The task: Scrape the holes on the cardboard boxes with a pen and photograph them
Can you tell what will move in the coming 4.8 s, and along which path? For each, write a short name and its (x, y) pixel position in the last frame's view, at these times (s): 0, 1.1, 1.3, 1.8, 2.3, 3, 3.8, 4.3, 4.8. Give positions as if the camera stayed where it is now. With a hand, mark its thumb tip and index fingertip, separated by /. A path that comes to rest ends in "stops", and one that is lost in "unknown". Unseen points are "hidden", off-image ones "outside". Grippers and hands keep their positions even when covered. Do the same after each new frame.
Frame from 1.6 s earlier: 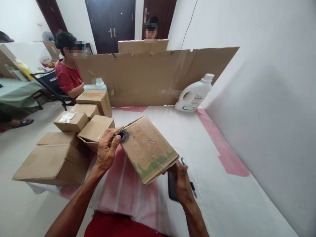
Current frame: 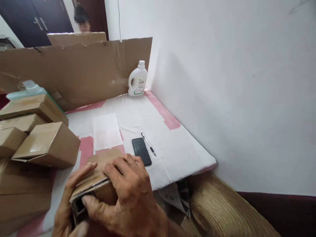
cardboard box with green print: (101, 181) (116, 167) (111, 175) (113, 168) (105, 167) (103, 175) hidden hidden hidden
black and clear pen: (149, 144) (151, 122) (135, 133) (142, 122) (149, 140) (148, 142) stops
black smartphone: (141, 151) (141, 151) (141, 151) (141, 151) (141, 151) (136, 150) (58, 168) (51, 175) (78, 157)
left hand: (87, 208)/(87, 168) (109, 159)/(104, 140) (113, 163)/(105, 142) (107, 161)/(102, 141) (85, 152)/(87, 143) (82, 157)/(85, 147) unknown
right hand: (79, 198)/(95, 177) (132, 129)/(134, 128) (111, 147)/(109, 143) (123, 130)/(123, 130) (151, 144)/(151, 146) (136, 154)/(137, 151) (102, 156)/(72, 178) (97, 161)/(72, 183) (121, 141)/(91, 163)

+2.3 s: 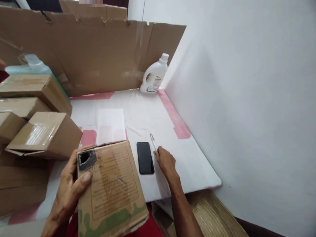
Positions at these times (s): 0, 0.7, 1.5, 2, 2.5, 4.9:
cardboard box with green print: (112, 188) (106, 205) hidden hidden hidden (116, 138)
black smartphone: (145, 158) (143, 158) (98, 216) (94, 215) (122, 196) (138, 154)
left hand: (91, 169)/(92, 148) (87, 175)/(89, 154) unknown
right hand: (156, 151)/(156, 153) (140, 161)/(142, 157) (117, 191)/(73, 213) (108, 192)/(72, 214) (142, 169)/(100, 192) (150, 128)/(136, 124)

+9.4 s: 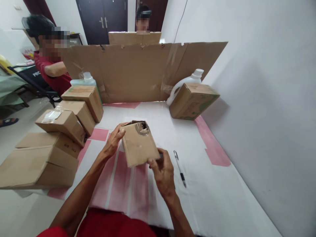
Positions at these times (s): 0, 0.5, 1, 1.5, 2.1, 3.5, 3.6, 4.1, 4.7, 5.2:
small taped cardboard box: (139, 143) (142, 162) (144, 163) (145, 161) (145, 162) (145, 164) (146, 164) (145, 165) (141, 165) (135, 166)
black and clear pen: (180, 168) (180, 168) (180, 168) (189, 160) (205, 157) (179, 165) stops
black smartphone: (161, 161) (161, 161) (161, 161) (161, 161) (161, 161) (161, 161) (161, 161) (165, 168) (182, 179) (160, 178)
right hand: (150, 156)/(153, 152) (156, 149)/(151, 139) (167, 150)/(160, 145) (183, 165)/(186, 171) (171, 153)/(172, 149) (179, 172)/(180, 173) (176, 170)/(179, 171) (158, 171)/(163, 170) (198, 172)/(156, 171) (171, 170)/(140, 174)

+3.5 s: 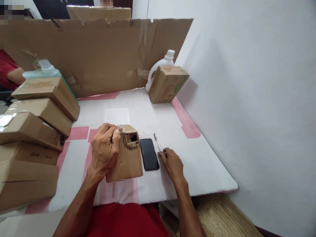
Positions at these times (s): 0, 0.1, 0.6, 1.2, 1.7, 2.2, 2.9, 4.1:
small taped cardboard box: (125, 155) (126, 155) (120, 157) (115, 159) (106, 160) (116, 154) (114, 133) (103, 146)
black smartphone: (149, 154) (149, 154) (146, 153) hidden (122, 172) (150, 164) (146, 160) (136, 165)
left hand: (116, 129)/(123, 133) (116, 129)/(123, 132) (116, 131)/(123, 134) (116, 133)/(123, 135) (117, 133)/(124, 135) (113, 126)/(120, 132) (112, 111)/(111, 120) (79, 143)/(89, 134)
right hand: (161, 152)/(162, 153) (158, 152)/(161, 151) (143, 156)/(148, 154) (171, 152)/(133, 161) (148, 156)/(117, 168) (163, 149)/(140, 156) (152, 153)/(151, 161) (138, 139)/(129, 136)

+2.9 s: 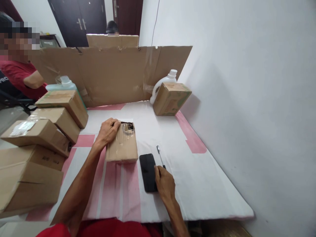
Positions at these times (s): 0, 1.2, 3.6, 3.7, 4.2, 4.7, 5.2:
small taped cardboard box: (122, 142) (118, 152) (179, 111) stops
plain cardboard box: (27, 189) (27, 189) (27, 189) (24, 191) (90, 163) (119, 143) (126, 150)
left hand: (120, 122)/(118, 130) (89, 149)/(98, 142) outside outside (73, 221)/(63, 203) (126, 179)/(116, 154) (116, 141)/(111, 120)
right hand: (155, 165)/(155, 175) (142, 150)/(133, 146) (128, 139)/(131, 137) (114, 151)/(116, 148) (94, 174)/(93, 167) (139, 150)/(131, 152) (142, 157)/(140, 159)

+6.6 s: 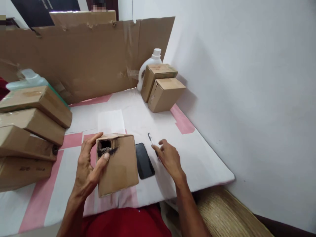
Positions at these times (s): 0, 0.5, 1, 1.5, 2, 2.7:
black and clear pen: (153, 144) (176, 134) (149, 141) (149, 136) (152, 138) (155, 148)
left hand: (107, 152)/(101, 134) (105, 154)/(95, 132) (109, 160)/(97, 134) (110, 161)/(98, 136) (101, 160)/(89, 137) (99, 160)/(87, 138)
right hand: (152, 144)/(155, 145) (151, 137)/(151, 136) (121, 145)/(120, 147) (121, 140)/(121, 140) (153, 146)/(155, 148) (137, 164)/(142, 161)

